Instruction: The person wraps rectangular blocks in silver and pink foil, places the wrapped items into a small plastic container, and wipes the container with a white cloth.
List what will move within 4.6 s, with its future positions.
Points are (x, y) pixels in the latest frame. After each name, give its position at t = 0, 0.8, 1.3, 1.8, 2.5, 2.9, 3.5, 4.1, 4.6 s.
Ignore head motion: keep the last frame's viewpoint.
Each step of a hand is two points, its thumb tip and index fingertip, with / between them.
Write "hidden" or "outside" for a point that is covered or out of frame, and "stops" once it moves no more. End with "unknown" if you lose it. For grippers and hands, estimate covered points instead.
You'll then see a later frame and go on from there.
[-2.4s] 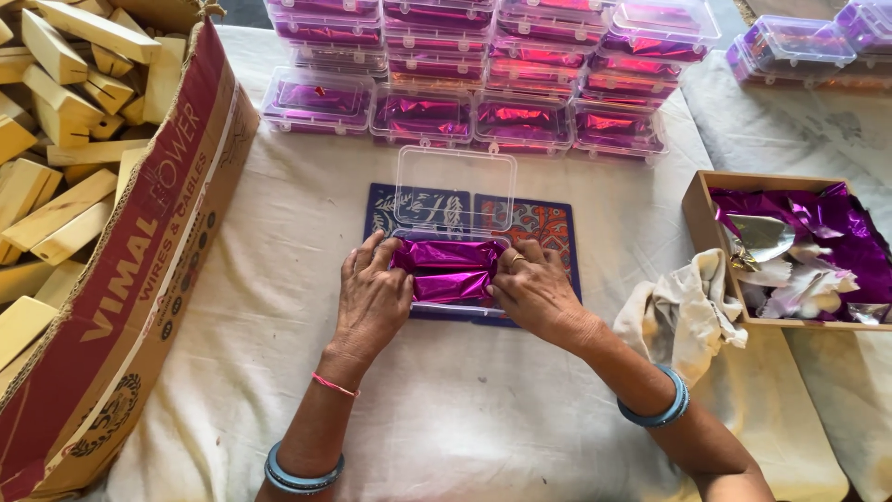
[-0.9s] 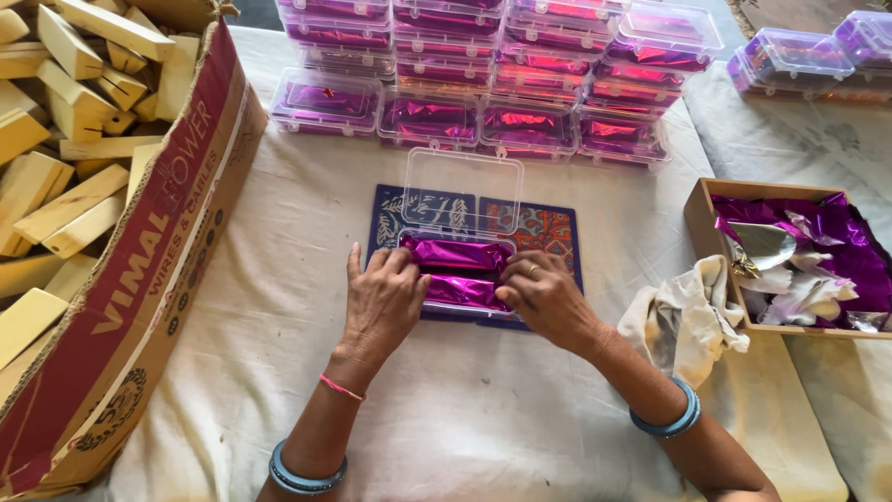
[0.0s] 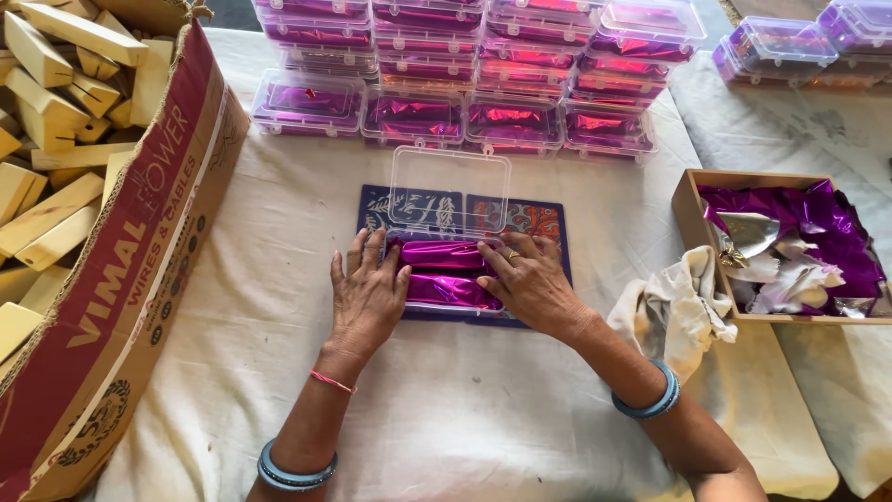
right hand: (480, 281)/(486, 245) (487, 277)/(487, 256) (487, 278)/(479, 253) (488, 278)/(479, 255) (487, 280)/(486, 256) (493, 278)/(494, 240) (496, 279)/(504, 232) (497, 279)/(496, 238) (498, 281)/(495, 243)

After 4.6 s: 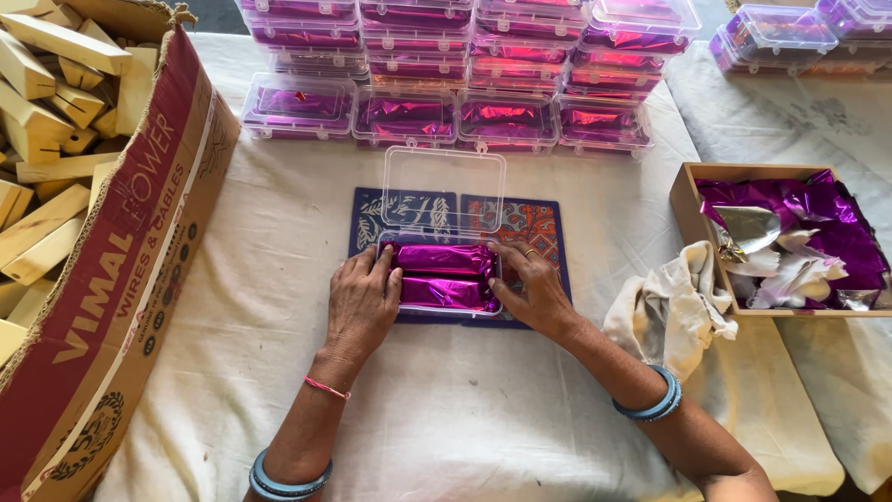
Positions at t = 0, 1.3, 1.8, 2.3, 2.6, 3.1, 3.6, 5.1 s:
clear plastic container with pink foil-wrapped blocks: (440, 276) (445, 267) (448, 264) (446, 264) (450, 260) (452, 251) (453, 252) (655, 0)
left hand: (397, 271)/(387, 249) (415, 321)/(358, 218) (412, 328)/(386, 228) (419, 313)/(386, 230) (420, 309)/(392, 234) (424, 301)/(393, 234) (426, 296)/(391, 234) (420, 294)/(407, 257)
right hand: (494, 283)/(491, 245) (518, 240)/(499, 237) (507, 254)/(497, 245) (498, 256)/(503, 232) (498, 258)/(510, 244) (497, 266)/(514, 225) (494, 268)/(513, 227) outside/(708, 8)

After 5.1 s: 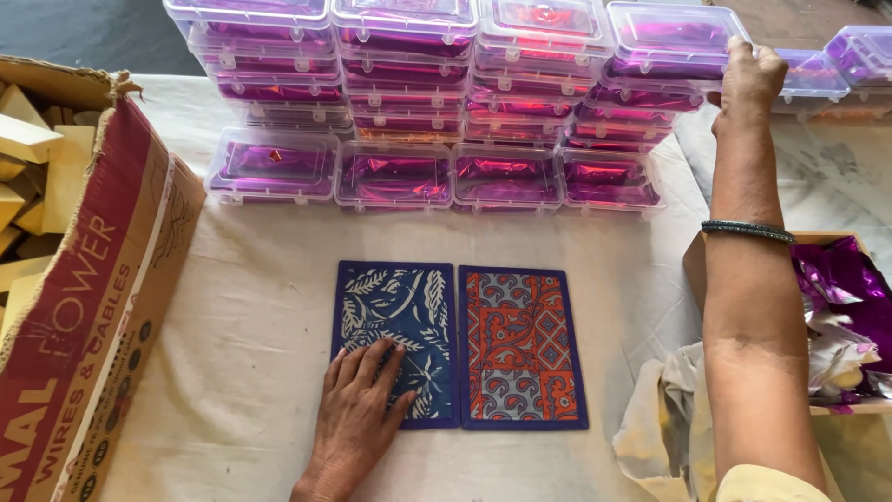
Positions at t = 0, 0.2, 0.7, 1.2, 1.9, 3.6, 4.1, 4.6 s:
white cloth: (669, 418) (669, 418) (669, 418) (669, 418) (666, 412) (592, 358) (591, 355) (584, 354)
right hand: (735, 40)/(732, 48) (736, 36)/(748, 38) (718, 122)/(726, 102) (674, 414)/(691, 344) (670, 382)/(665, 368) (586, 348)/(590, 316) (587, 344)/(591, 311) (581, 348)/(592, 306)

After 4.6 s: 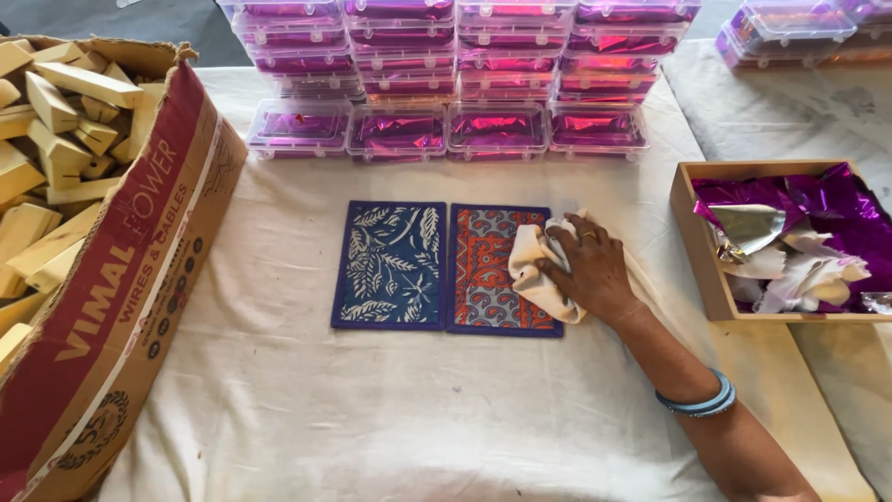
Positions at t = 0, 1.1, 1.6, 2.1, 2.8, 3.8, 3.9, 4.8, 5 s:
white cloth: (545, 268) (510, 261) (525, 264) (521, 269) (490, 261) (535, 263) (522, 270) (513, 276) (526, 276)
left hand: (88, 259)/(72, 200) (489, 286)/(474, 216) (486, 283)/(475, 215) (485, 284)/(476, 217) (480, 280)/(477, 218) (489, 256)/(483, 238) (490, 254)/(481, 237) (492, 278)/(478, 265) (497, 281)/(478, 269)
right hand: (543, 264)/(553, 229) (513, 272)/(506, 254) (525, 254)/(525, 243) (521, 263)/(516, 247) (487, 289)/(475, 275) (545, 242)/(535, 225) (530, 251)/(517, 235) (503, 260)/(495, 247) (521, 251)/(515, 235)

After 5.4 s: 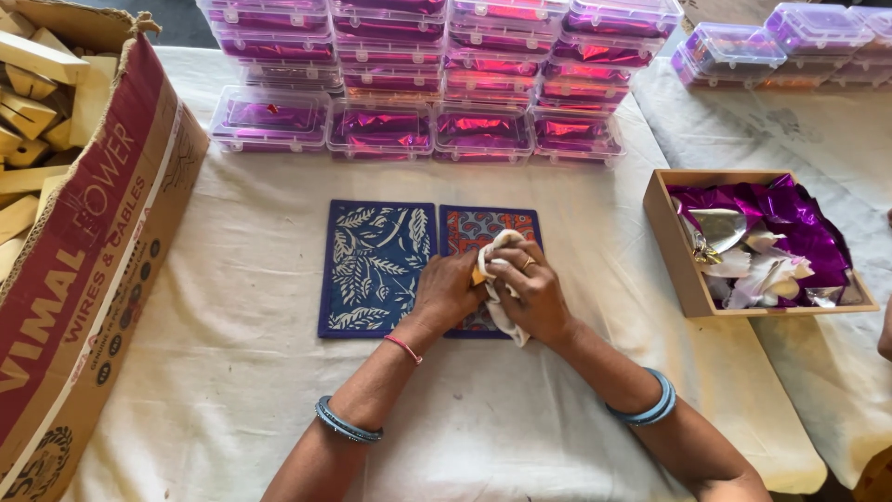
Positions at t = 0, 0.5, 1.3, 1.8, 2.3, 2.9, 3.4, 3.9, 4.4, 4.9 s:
pale yellow rectangular block: (478, 275) (476, 278) (482, 272) (477, 280) (479, 278) (476, 259) (487, 250) (481, 251) (477, 251) (487, 251)
left hand: (488, 287)/(480, 268) (486, 288)/(480, 269) (491, 292)/(478, 272) (485, 292)/(481, 270) (488, 290)/(480, 271) (470, 242)/(475, 256) (474, 244)/(478, 244) (480, 248)/(478, 239) (482, 253)/(475, 239) (485, 262)/(479, 241)
right hand: (497, 278)/(489, 265) (491, 285)/(482, 275) (502, 267)/(497, 255) (491, 284)/(483, 274) (499, 285)/(489, 270) (500, 271)/(496, 260) (511, 255)/(513, 245) (496, 270)/(496, 261) (491, 278)/(487, 269) (512, 250)/(516, 238)

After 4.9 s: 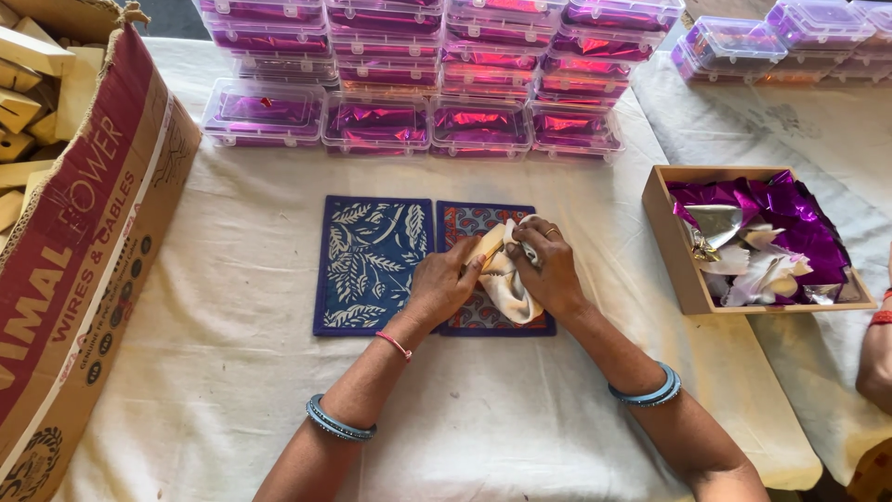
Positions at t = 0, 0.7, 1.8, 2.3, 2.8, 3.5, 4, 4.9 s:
white cloth: (511, 278) (509, 278) (504, 281) (495, 287) (516, 269) (526, 260) (508, 292) (492, 308)
pale yellow rectangular block: (485, 247) (483, 249) (480, 250) (481, 247) (488, 248) (494, 249) (467, 256) (461, 279)
left hand: (484, 258)/(477, 237) (485, 255)/(477, 238) (486, 255)/(478, 238) (480, 250)/(479, 238) (467, 238)/(488, 240) (469, 242)/(489, 242) (434, 221)/(450, 217) (444, 229)/(475, 247)
right hand: (510, 247)/(515, 234) (505, 254)/(508, 242) (498, 265)/(499, 255) (484, 281)/(485, 267) (521, 244)/(528, 238) (540, 232)/(542, 220) (494, 264)/(499, 250) (468, 304)/(470, 286)

